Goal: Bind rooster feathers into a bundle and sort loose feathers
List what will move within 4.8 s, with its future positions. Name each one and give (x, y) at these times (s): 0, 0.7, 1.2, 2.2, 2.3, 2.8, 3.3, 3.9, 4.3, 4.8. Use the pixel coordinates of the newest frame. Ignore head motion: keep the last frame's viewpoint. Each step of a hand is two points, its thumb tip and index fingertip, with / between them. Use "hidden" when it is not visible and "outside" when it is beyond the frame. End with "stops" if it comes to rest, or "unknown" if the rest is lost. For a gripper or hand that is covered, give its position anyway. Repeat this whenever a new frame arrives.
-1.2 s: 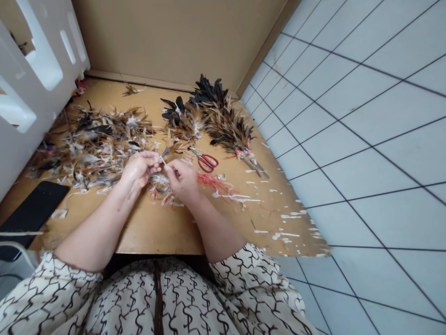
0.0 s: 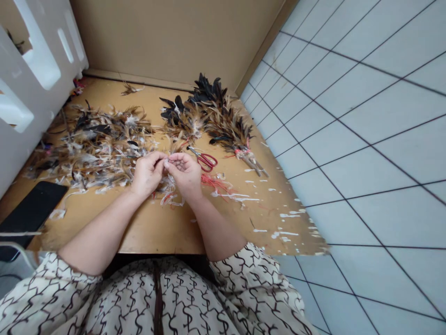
small brown feather tuft with white string: (170, 152) (170, 154) (169, 159) (171, 159) (170, 158) (167, 168) (167, 167) (169, 163) (167, 155) (168, 154)
left hand: (164, 161)/(169, 162) (167, 162)/(170, 166) (170, 161)/(173, 155) (175, 163)/(170, 164) (173, 161)/(168, 159) (171, 166)/(170, 163) (172, 166)/(168, 164) (166, 162)/(166, 161) (162, 155)/(159, 156) (166, 152)/(161, 153)
right hand: (162, 161)/(169, 159) (164, 159)/(171, 161) (166, 160)/(171, 163) (169, 164)/(176, 162) (167, 165)/(174, 163) (173, 168)/(170, 168) (175, 164)/(172, 167) (175, 160)/(174, 165) (177, 163)/(176, 167) (170, 164)/(166, 162)

